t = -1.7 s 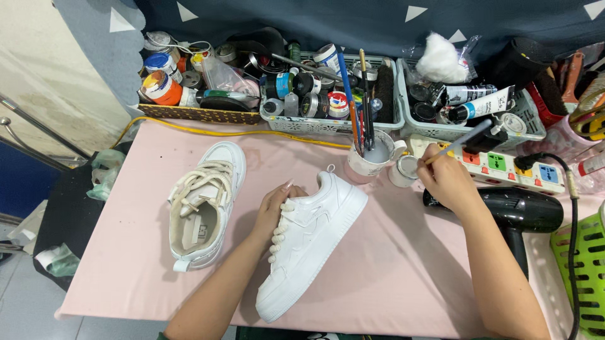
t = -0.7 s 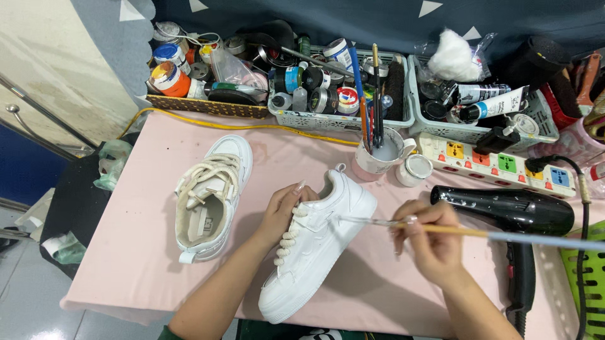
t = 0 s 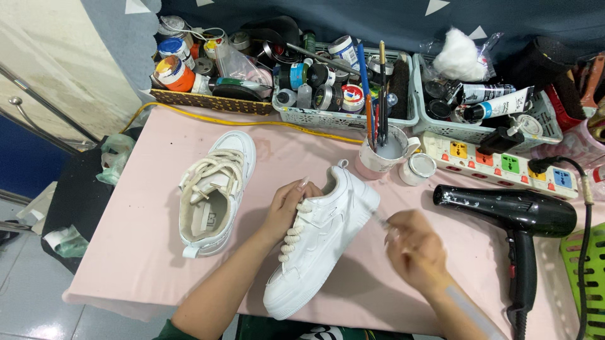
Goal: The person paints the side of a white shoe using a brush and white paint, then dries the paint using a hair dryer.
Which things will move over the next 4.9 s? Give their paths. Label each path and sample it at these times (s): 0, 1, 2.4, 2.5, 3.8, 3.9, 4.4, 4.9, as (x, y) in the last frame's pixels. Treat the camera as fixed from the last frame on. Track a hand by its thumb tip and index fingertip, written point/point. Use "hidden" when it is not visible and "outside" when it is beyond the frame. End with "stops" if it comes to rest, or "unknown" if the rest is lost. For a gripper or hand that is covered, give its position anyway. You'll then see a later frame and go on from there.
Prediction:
long blue and wood paintbrush: (432, 274) (427, 279) (469, 209) (463, 218) (465, 252) (461, 241) (457, 252) (466, 228)
right hand: (390, 232)/(404, 232) (391, 236)/(405, 240) (405, 186)/(412, 183) (401, 194)/(406, 191) (391, 231)/(395, 230) (400, 212)/(408, 212) (399, 223)/(407, 223) (397, 223)/(398, 221)

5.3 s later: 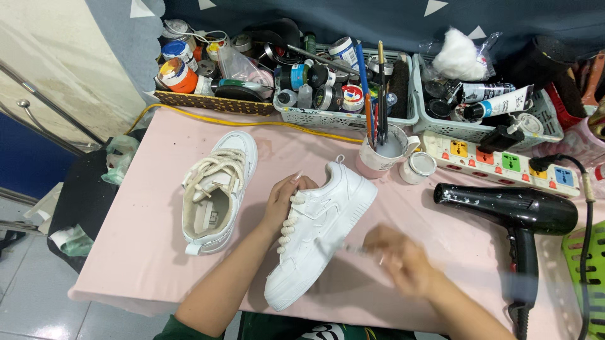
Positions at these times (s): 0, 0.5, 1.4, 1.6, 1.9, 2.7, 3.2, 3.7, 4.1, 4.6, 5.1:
long blue and wood paintbrush: (449, 271) (466, 219) (452, 249) (458, 260) (443, 263) (548, 161) (424, 182) (409, 182) stops
black hair dryer: (518, 210) (518, 210) (518, 210) (518, 210) (518, 210) (518, 210) (518, 210) (518, 210) (523, 213) (560, 201) (526, 212)
right hand: (386, 239)/(393, 241) (401, 200)/(403, 195) (392, 220)/(398, 213) (398, 246)/(400, 241) (393, 223)/(402, 222) (492, 149)/(504, 153) (415, 171)/(411, 155) (515, 200)/(534, 205) (507, 247)/(522, 250) (526, 251)/(543, 246) (519, 254)/(530, 246)

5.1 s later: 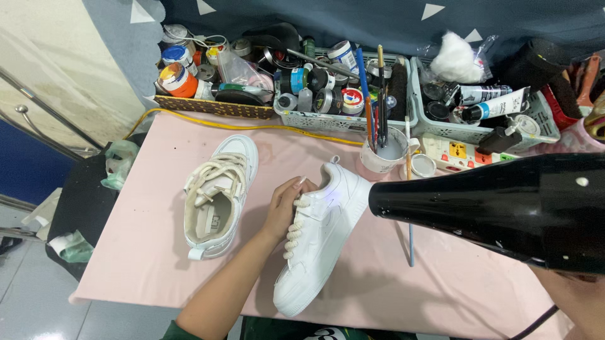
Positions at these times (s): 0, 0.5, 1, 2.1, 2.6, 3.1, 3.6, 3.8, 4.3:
black hair dryer: (525, 210) (515, 211) (522, 201) (508, 221) (510, 206) (486, 200) (468, 197) (488, 216) (511, 210)
left hand: (300, 183)/(305, 200) (297, 181)/(304, 199) (298, 182)/(303, 199) (293, 180)/(301, 193) (293, 179)/(300, 192) (293, 180)/(299, 194) (293, 180)/(300, 194) (293, 180)/(299, 193) (291, 177)/(292, 190)
right hand: (518, 253)/(529, 245) (514, 254)/(524, 243) (512, 238)/(525, 225) (507, 250)/(525, 234) (499, 236)/(522, 216) (485, 224)/(503, 200) (475, 218)/(493, 187) (494, 238)/(509, 219) (500, 238)/(519, 219)

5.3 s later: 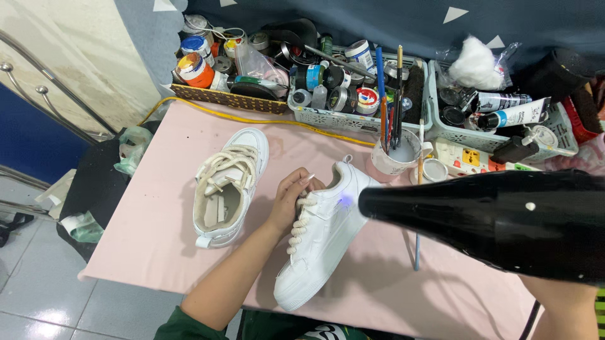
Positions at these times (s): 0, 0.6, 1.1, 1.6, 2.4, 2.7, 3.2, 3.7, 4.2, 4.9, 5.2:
black hair dryer: (515, 222) (510, 260) (536, 227) (525, 165) (489, 222) (514, 203) (507, 195) (512, 209) (521, 202) (528, 195) (507, 193)
left hand: (307, 179)/(310, 191) (306, 177)/(310, 189) (306, 179)/(309, 191) (312, 190)/(313, 199) (309, 183)/(313, 192) (311, 184)/(314, 194) (307, 181)/(311, 190) stops
right hand: (505, 240)/(537, 224) (517, 252)/(537, 237) (525, 248)/(545, 234) (510, 202)/(531, 185) (498, 243)/(507, 217) (506, 237)/(521, 217) (489, 225)/(518, 206) (497, 238)/(521, 215) (506, 236)/(529, 214) (517, 234)/(530, 221) (495, 235)/(515, 220)

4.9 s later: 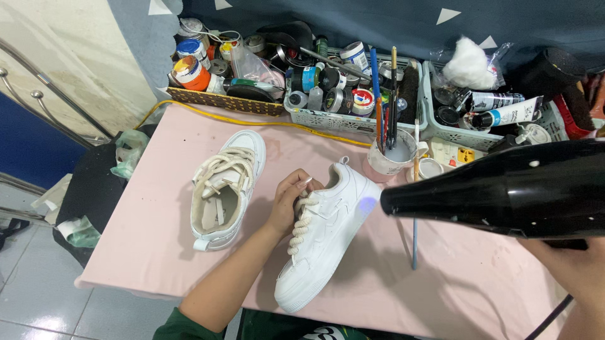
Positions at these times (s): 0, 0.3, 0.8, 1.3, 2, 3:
black hair dryer: (522, 192) (502, 191) (499, 132) (502, 180) (500, 203) (483, 198)
right hand: (512, 231)/(525, 218) (491, 232)/(510, 217) (493, 183)/(510, 171) (501, 226)/(516, 208) (492, 235)/(515, 212) (478, 235)/(496, 216)

